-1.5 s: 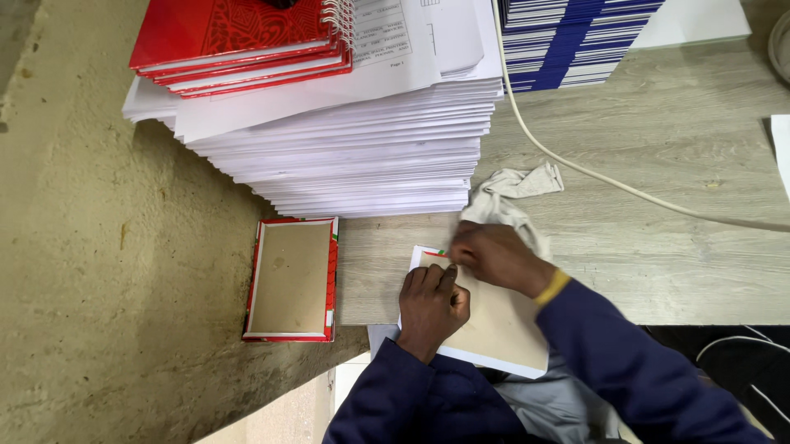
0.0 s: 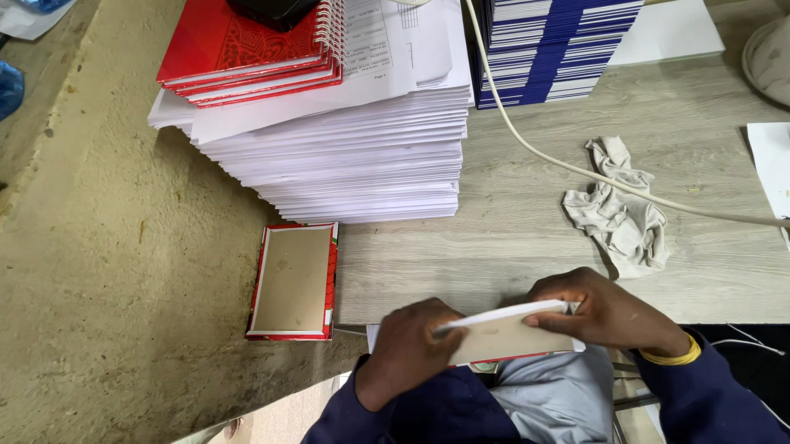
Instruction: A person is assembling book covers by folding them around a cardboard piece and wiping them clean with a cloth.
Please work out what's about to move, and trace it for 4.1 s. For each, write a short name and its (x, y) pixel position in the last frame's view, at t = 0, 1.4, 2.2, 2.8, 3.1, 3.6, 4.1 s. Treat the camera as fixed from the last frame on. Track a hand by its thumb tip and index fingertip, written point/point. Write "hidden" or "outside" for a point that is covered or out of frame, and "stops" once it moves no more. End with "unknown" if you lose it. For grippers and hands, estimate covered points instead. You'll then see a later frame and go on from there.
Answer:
cardboard book cover with red and white edges: (504, 333) (485, 288) (485, 288) (481, 295) (474, 306) stops
crumpled off-white cloth: (618, 212) (618, 212) (618, 212) (618, 212) (618, 212) (533, 228) (526, 221)
left hand: (462, 329)/(463, 324) (460, 275)/(465, 263) (470, 276)/(471, 240) (475, 274)/(472, 246) (474, 279)/(478, 260) (468, 272)/(474, 258) (461, 272)/(466, 254)
right hand: (524, 324)/(536, 327) (469, 275)/(472, 262) (492, 275)/(490, 261) (503, 282)/(514, 271) (571, 229)/(563, 218) (510, 294)/(505, 296) (485, 276)/(489, 275)

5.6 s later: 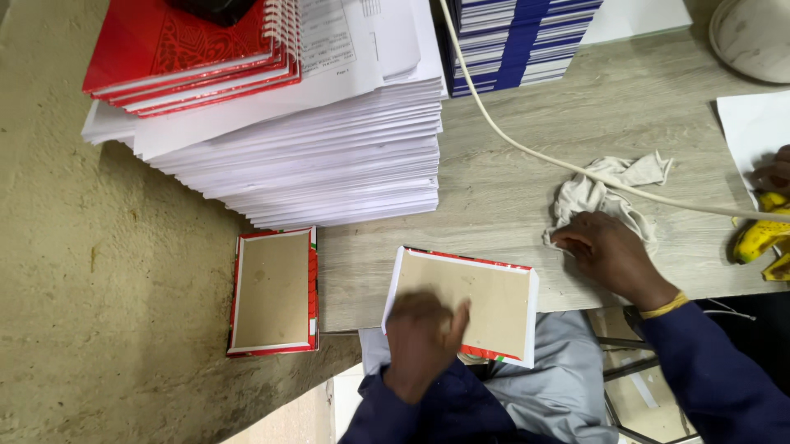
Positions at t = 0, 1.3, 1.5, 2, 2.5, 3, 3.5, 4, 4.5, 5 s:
cardboard book cover with red and white edges: (462, 305) (460, 321) (462, 325) (463, 324) (463, 321) (470, 320) (473, 323) (473, 322) (476, 322) (467, 323)
crumpled off-white cloth: (602, 197) (530, 172) stops
left hand: (467, 301)/(442, 336) (410, 283)/(421, 289) (407, 285)/(408, 270) (404, 282)/(407, 268) (408, 280)/(410, 267) (409, 279)/(405, 268) (408, 285)/(414, 291) (418, 282)/(420, 275) (419, 282)/(432, 273) (415, 280)/(427, 268)
right hand: (564, 244)/(553, 240) (497, 262)/(486, 269) (489, 264)/(488, 254) (488, 253)/(485, 251) (491, 253)/(491, 261) (497, 253)/(497, 259) (507, 253)/(508, 260) (509, 254)/(512, 265) (517, 253)/(521, 266) (510, 264)/(498, 263)

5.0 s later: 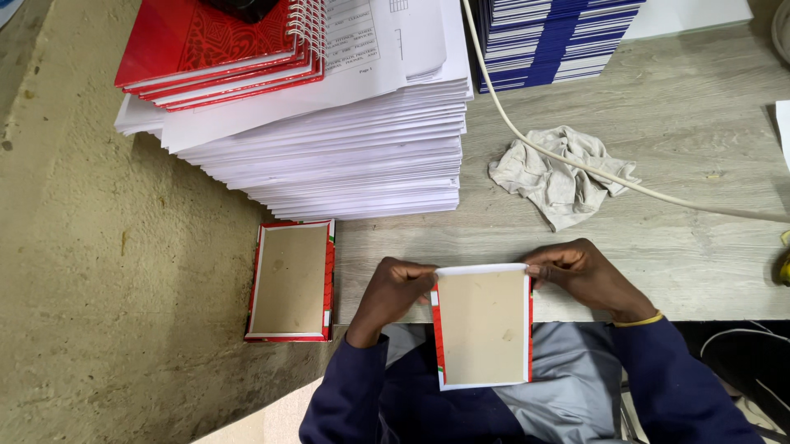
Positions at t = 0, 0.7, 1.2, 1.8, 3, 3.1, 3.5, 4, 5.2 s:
cardboard book cover with red and white edges: (483, 327) (480, 313) (475, 317) (461, 328) (463, 328) (462, 328) (459, 325) (460, 328) (470, 334)
crumpled off-white cloth: (562, 175) (562, 175) (562, 175) (537, 181) (519, 216) (520, 216) (506, 202) (504, 206) (571, 201)
left hand: (432, 280)/(445, 269) (430, 251)/(437, 246) (448, 277)/(450, 241) (446, 280)/(464, 257) (446, 282)/(465, 259) (448, 283)/(465, 259) (443, 284)/(459, 260) (446, 279)/(458, 267) (529, 422)/(524, 402)
right hand: (532, 270)/(519, 267) (463, 272)/(477, 240) (465, 274)/(476, 256) (506, 246)/(504, 242) (527, 277)/(525, 281) (526, 275)/(527, 277) (461, 246)/(460, 253) (443, 250)/(442, 256) (463, 306)/(477, 275)

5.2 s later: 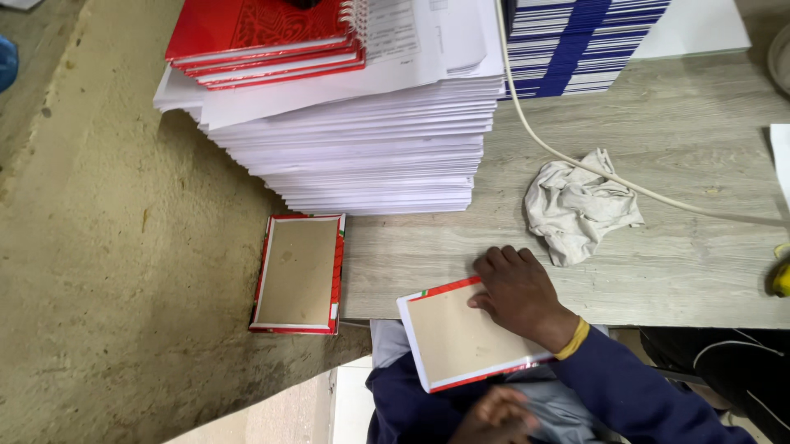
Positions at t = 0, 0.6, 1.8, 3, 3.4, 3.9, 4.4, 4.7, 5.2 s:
cardboard book cover with red and white edges: (475, 331) (478, 320) (489, 323) (486, 316) (491, 312) (491, 315) (492, 316) (493, 316) (481, 316)
left hand: (529, 420)/(524, 401) (445, 311)/(445, 286) (434, 281)/(445, 275) (431, 274)/(437, 263) (435, 272)/(439, 257) (434, 276)/(444, 273) (433, 274)/(446, 267) (438, 277)/(448, 275) (428, 256)/(435, 250)
right hand: (470, 303)/(484, 273) (513, 280)/(507, 300) (514, 256)/(516, 251) (517, 253)/(521, 264) (526, 249)/(527, 263) (526, 251)/(532, 268) (535, 252)/(540, 270) (533, 254)/(540, 270) (507, 251)/(500, 248)

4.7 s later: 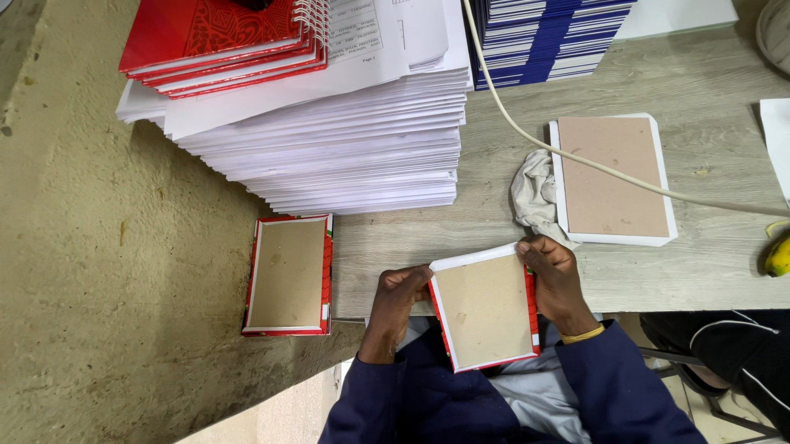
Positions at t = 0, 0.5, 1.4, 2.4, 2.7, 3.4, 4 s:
cardboard book cover with red and white edges: (485, 310) (473, 310) (448, 316) (444, 320) stops
crumpled off-white cloth: (538, 195) (538, 195) (538, 195) (488, 189) (481, 192) (456, 175) (483, 202)
left hand: (428, 274)/(439, 271) (418, 253)/(425, 247) (435, 278)/(454, 239) (434, 277)/(452, 259) (436, 278)/(453, 259) (437, 279)/(450, 260) (435, 282)/(443, 270)
right hand: (523, 246)/(530, 261) (497, 244)/(490, 242) (467, 282)/(474, 279) (503, 279)/(509, 285) (468, 264)/(473, 271) (441, 247)/(442, 255) (507, 274)/(499, 279)

